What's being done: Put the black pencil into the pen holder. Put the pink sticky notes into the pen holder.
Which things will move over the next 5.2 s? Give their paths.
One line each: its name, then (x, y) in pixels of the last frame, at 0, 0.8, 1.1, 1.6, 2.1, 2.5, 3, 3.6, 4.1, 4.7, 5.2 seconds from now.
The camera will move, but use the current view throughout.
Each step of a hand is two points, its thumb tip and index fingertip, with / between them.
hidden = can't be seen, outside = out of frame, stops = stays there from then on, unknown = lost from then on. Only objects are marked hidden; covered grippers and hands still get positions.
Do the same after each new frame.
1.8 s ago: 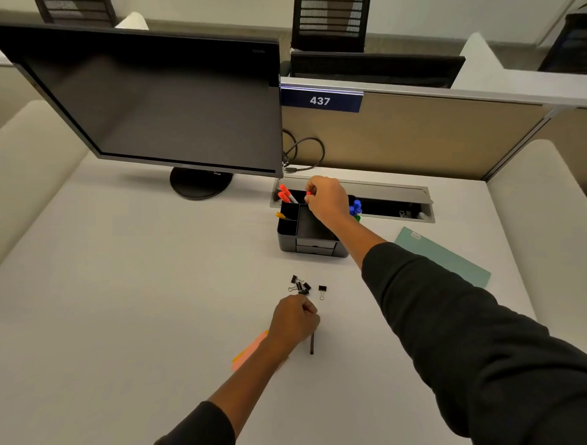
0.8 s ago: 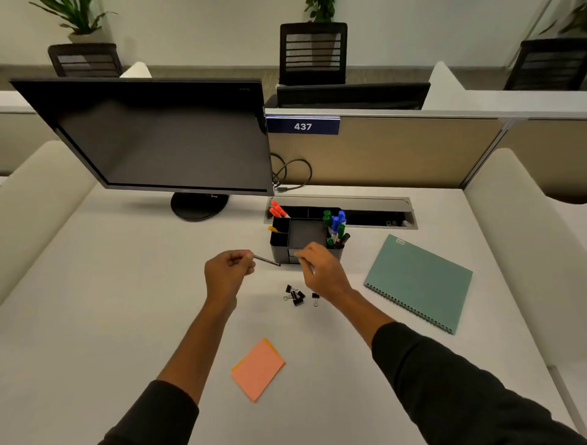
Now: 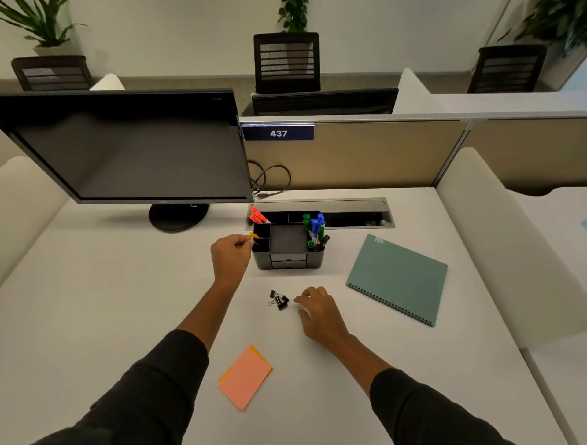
pink sticky notes: (245, 378) (245, 378) (245, 378) (245, 378) (243, 384) (246, 385) (257, 328) (293, 229) (297, 196) (301, 211) (296, 222)
left hand: (251, 239)/(248, 237) (253, 247)/(251, 241) (251, 300)/(250, 289) (249, 404)/(234, 378) (250, 405)/(226, 369) (244, 391)/(238, 373) (249, 328)/(246, 321) (277, 219)/(278, 216) (282, 190)/(284, 187) (291, 205)/(292, 203) (289, 205)/(288, 203)
right hand: (303, 310)/(297, 301) (298, 307)/(293, 299) (266, 336)/(264, 319) (255, 383)/(243, 350) (256, 392)/(246, 354) (255, 390)/(241, 353) (269, 319)/(267, 310) (305, 216)/(302, 213) (311, 192)/(309, 185) (313, 206)/(314, 202) (322, 206)/(322, 203)

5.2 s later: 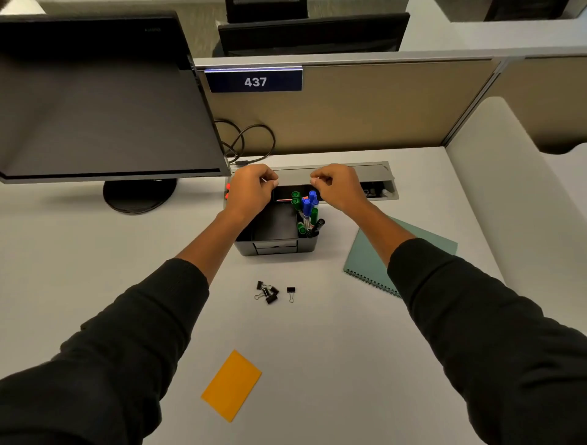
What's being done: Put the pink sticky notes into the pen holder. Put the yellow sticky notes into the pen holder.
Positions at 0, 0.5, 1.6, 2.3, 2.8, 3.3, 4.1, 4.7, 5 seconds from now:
yellow sticky notes: (231, 385) (231, 385) (236, 386) (243, 357) (253, 308) (276, 255) (291, 177) (293, 184) (291, 190)
left hand: (274, 181)/(273, 178) (243, 241)/(244, 236) (247, 407)/(222, 363) (246, 359)/(232, 335) (248, 307)/(241, 298) (264, 251)/(264, 241) (275, 174)/(275, 167) (283, 176)/(280, 170) (281, 181)/(279, 179)
right hand: (315, 180)/(314, 175) (293, 202)/(292, 195) (248, 398)/(222, 356) (252, 354)/(230, 322) (265, 300)/(268, 289) (293, 251)/(292, 240) (311, 173)/(309, 163) (310, 176)/(309, 168) (306, 182)/(307, 176)

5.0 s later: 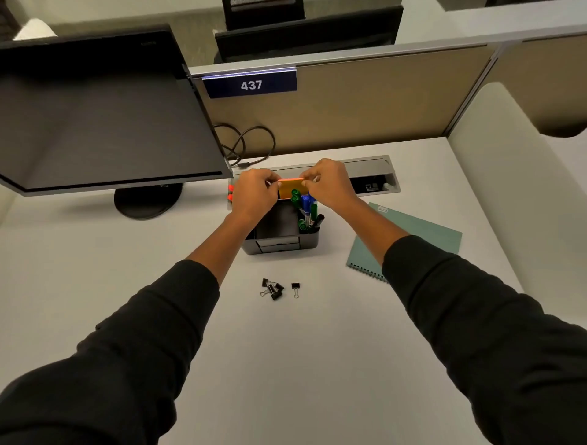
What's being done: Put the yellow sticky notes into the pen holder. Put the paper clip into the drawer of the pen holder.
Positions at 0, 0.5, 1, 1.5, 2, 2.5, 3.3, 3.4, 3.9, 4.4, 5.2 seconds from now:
left hand: (280, 180)/(278, 178) (279, 183)/(279, 181) (278, 201)/(278, 197) (269, 231)/(271, 227) (268, 246)/(269, 234) (265, 246)/(268, 233) (254, 247)/(267, 231) (253, 247)/(267, 231) (254, 255)/(261, 231) (256, 296)/(257, 279) (263, 293)/(263, 281)
right hand: (304, 179)/(305, 173) (307, 178)/(306, 176) (309, 182)/(308, 180) (300, 211)/(297, 206) (276, 269)/(279, 254) (267, 268)/(277, 250) (270, 269)/(276, 257) (271, 272)/(275, 260) (278, 277)/(279, 270) (309, 287)/(305, 280) (302, 297)/(293, 296)

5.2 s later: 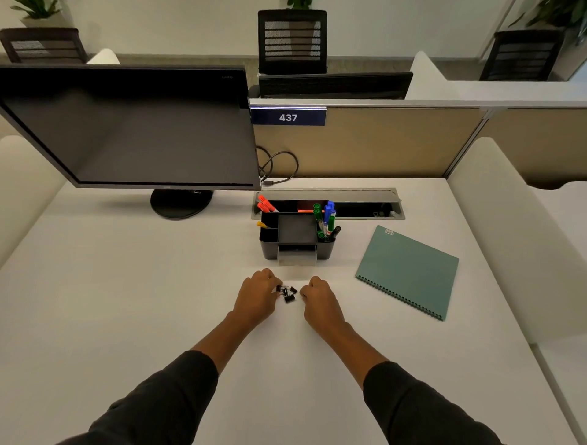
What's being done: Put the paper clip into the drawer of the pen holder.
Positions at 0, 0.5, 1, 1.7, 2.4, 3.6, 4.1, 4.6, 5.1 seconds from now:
black binder clip: (304, 293) (311, 292) (302, 269) (298, 253) (297, 257) (303, 257) stops
black binder clip: (279, 288) (274, 292) (273, 301) (271, 305) (271, 305) (268, 271) (287, 252) (296, 256) (294, 256)
black binder clip: (289, 299) (289, 299) (289, 299) (289, 299) (289, 299) (290, 301) (296, 300) (301, 302) (304, 295)
left hand: (278, 293)/(279, 283) (274, 294)/(273, 287) (269, 298)/(261, 308) (259, 314)/(264, 307) (265, 308)/(261, 307) (263, 277)/(261, 277) (282, 252)/(283, 251) (289, 249)/(291, 253) (285, 255)/(286, 251)
right hand: (314, 301)/(305, 299) (318, 300)/(309, 291) (301, 272)/(297, 267) (301, 249)/(304, 249) (306, 248)/(306, 253) (288, 303)/(291, 301) (295, 304)/(297, 297) (301, 306)/(302, 302) (302, 301)/(303, 296)

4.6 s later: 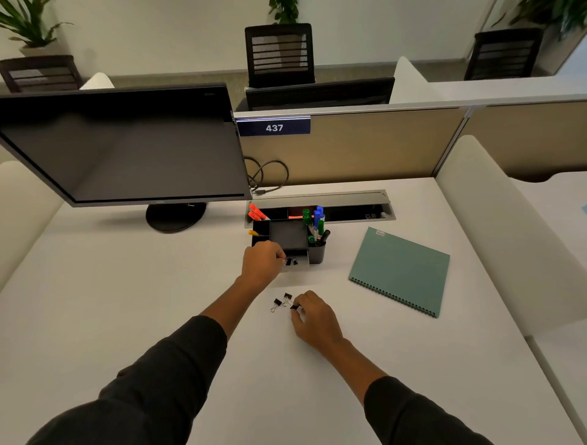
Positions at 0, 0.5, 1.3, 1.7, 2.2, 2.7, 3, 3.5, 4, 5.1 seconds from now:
black binder clip: (295, 306) (297, 299) (286, 260) (284, 260) (287, 262) hidden hidden hidden hidden hidden
black binder clip: (277, 303) (277, 303) (276, 303) (277, 302) (277, 301) (277, 304) (276, 311) (271, 288) (279, 257) (284, 260)
black binder clip: (288, 296) (288, 296) (288, 296) (288, 296) (288, 296) (288, 296) (287, 301) (290, 306) (295, 310) (298, 310)
left hand: (281, 256)/(283, 259) (276, 261)/(277, 257) (273, 309)/(265, 307) (270, 308)/(267, 310) (272, 307)/(267, 306) (268, 307)/(265, 312) (265, 313)/(263, 319) (266, 301)/(265, 300) (273, 260)/(275, 258) (275, 255)/(281, 256)
right hand: (295, 311)/(295, 306) (295, 305)/(296, 300) (290, 261)/(291, 259) (292, 257)/(292, 257) (295, 258)/(293, 255) (294, 301)/(289, 295) (297, 313)/(281, 293) (303, 309)/(296, 310) (307, 312)/(299, 314) (304, 310)/(298, 308)

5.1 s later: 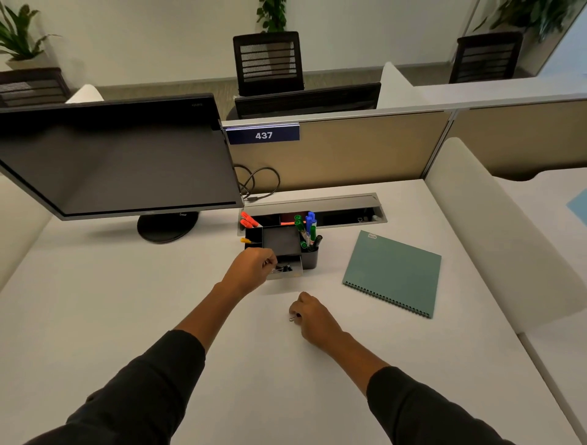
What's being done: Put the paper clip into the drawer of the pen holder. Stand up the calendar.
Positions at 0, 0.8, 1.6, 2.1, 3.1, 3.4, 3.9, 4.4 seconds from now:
black binder clip: (293, 317) (276, 268) hidden hidden hidden hidden hidden hidden
left hand: (268, 262)/(274, 263) (244, 294)/(246, 286) (272, 279)/(260, 254) (269, 275)/(263, 256) (265, 259)/(262, 254) (268, 261)/(263, 253) (308, 311)/(307, 301) (354, 294)/(334, 278)
right hand: (298, 316)/(293, 314) (278, 260)/(278, 260) (275, 270)/(286, 246) (297, 269)/(299, 245) (300, 251)/(303, 253) (301, 253)/(301, 252) (347, 285)/(350, 278) (420, 304)/(444, 306)

